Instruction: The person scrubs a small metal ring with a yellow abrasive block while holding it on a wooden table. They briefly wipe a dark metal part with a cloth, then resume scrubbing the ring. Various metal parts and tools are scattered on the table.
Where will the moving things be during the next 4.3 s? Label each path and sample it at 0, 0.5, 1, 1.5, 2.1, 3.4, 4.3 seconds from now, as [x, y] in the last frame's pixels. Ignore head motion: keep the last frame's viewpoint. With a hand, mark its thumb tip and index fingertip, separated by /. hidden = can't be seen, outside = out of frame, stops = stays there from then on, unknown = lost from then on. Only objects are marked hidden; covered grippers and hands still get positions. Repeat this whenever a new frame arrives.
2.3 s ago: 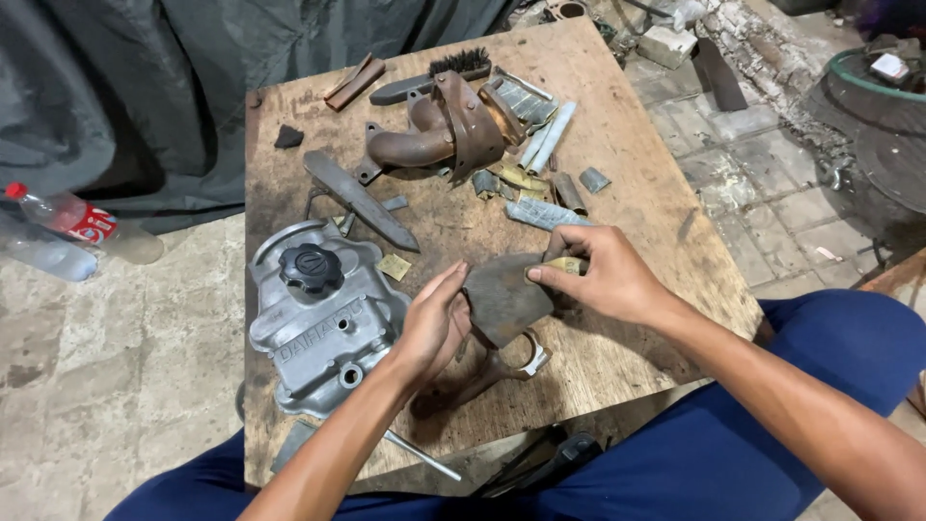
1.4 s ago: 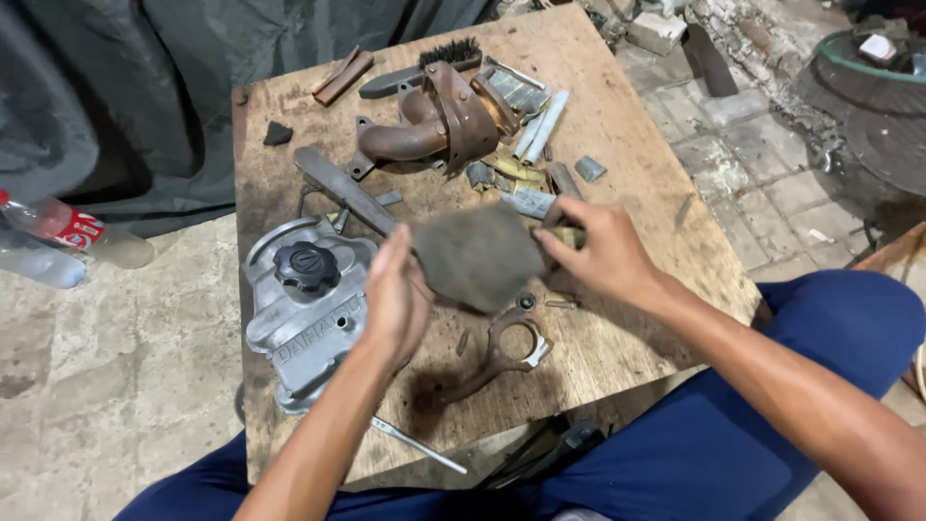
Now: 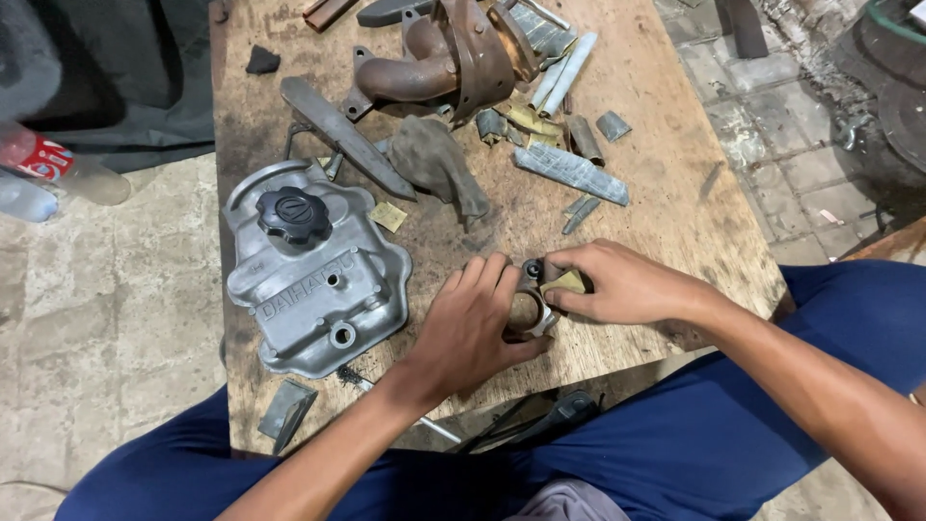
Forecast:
right hand: [559, 303]/[540, 280] [557, 304]/[551, 302] [557, 314]/[552, 309] [557, 306]/[551, 306] [555, 304]/[541, 299] [558, 309]/[563, 315] [549, 301]/[553, 308]

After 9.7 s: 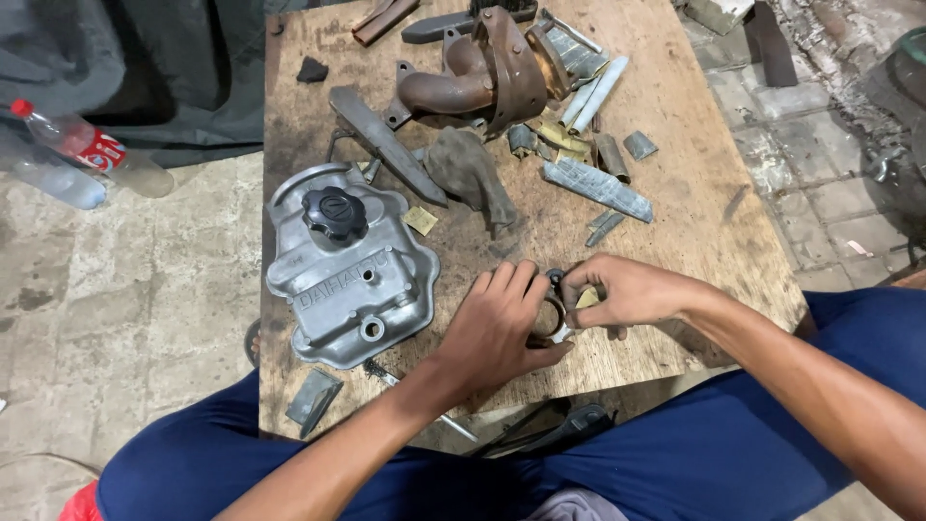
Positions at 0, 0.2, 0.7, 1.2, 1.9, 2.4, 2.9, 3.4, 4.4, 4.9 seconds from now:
folded yellow sandpaper: [587, 298] [589, 294] [585, 289] [589, 300] [589, 292] [591, 306] [587, 296] [608, 276] [595, 302] [591, 297]
right hand: [572, 320]/[573, 318] [572, 316]/[574, 315] [569, 307]/[572, 307] [574, 319]/[572, 319] [572, 313]/[572, 314] [573, 325]/[576, 324] [572, 311]/[574, 314] [591, 289]/[589, 291] [581, 323]/[570, 321] [574, 318]/[570, 319]

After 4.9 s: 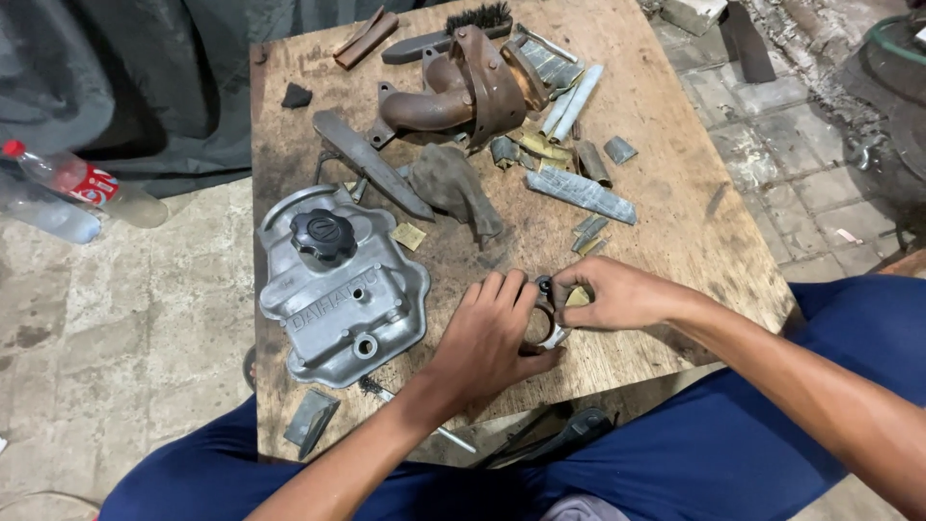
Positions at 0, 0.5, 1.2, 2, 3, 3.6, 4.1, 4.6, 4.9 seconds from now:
right hand: [561, 318]/[558, 319] [561, 325]/[558, 324] [565, 332]/[558, 322] [564, 317]/[556, 310] [571, 304]/[563, 297] [563, 323]/[553, 309] [561, 321]/[556, 314] [559, 330]/[551, 323] [562, 321]/[551, 312]

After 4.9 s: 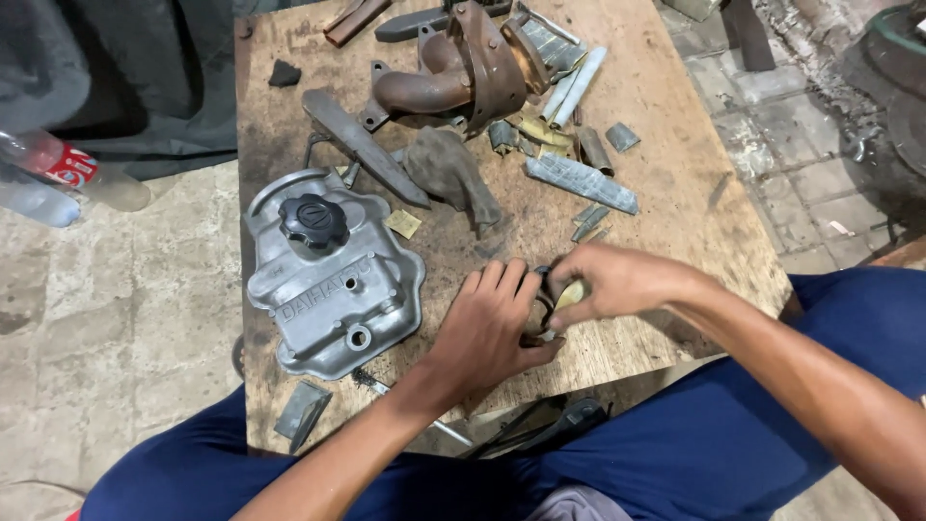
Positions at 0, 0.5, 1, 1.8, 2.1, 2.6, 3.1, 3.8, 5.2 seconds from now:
folded yellow sandpaper: [570, 295] [571, 285] [563, 299] [570, 285] [572, 282] [591, 258] [577, 291] [588, 293] [571, 301]
right hand: [562, 315]/[550, 305] [562, 311]/[554, 298] [554, 329]/[550, 308] [562, 313]/[550, 291] [559, 314]/[554, 293] [574, 274]/[563, 266] [585, 294]/[570, 283] [575, 313]/[550, 291] [559, 327]/[548, 314]

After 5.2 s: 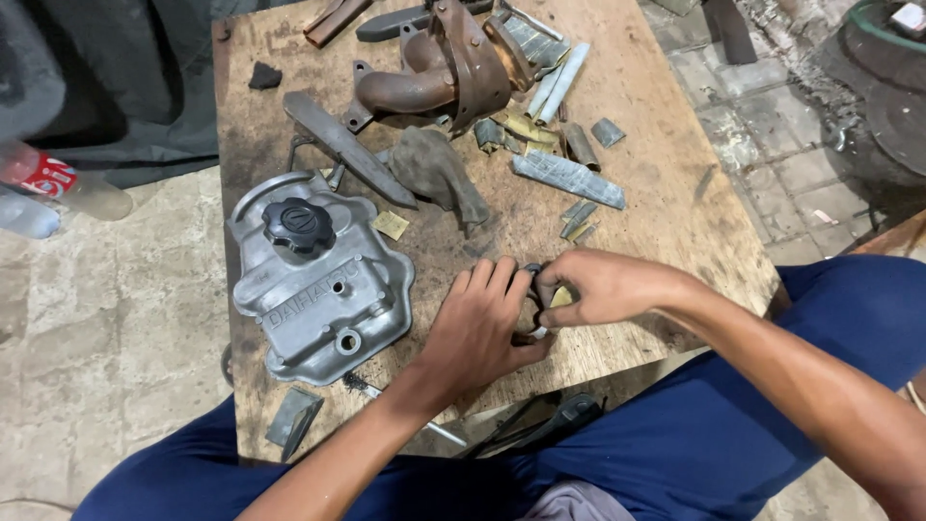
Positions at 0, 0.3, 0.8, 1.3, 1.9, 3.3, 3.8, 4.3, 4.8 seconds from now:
folded yellow sandpaper: [561, 298] [562, 296] [566, 285] [568, 285] [565, 279] [582, 264] [589, 266] [591, 272] [582, 280]
rusty connecting rod with ring end: [527, 314] [526, 314] [526, 313] [526, 315] [529, 314] [521, 303] [518, 291] [540, 318] [541, 319]
left hand: [549, 337]/[518, 282] [547, 337]/[517, 283] [547, 338]/[517, 282] [549, 344]/[516, 284] [551, 340]/[515, 287] [553, 319]/[529, 280] [524, 289]/[527, 274] [543, 351]/[551, 284] [565, 358]/[553, 281]
right hand: [550, 324]/[538, 311] [552, 324]/[538, 311] [559, 306]/[550, 298] [560, 307]/[554, 300] [560, 297]/[551, 301] [601, 254]/[594, 252] [604, 259]/[596, 251] [608, 258]/[604, 264] [605, 269]/[595, 269]

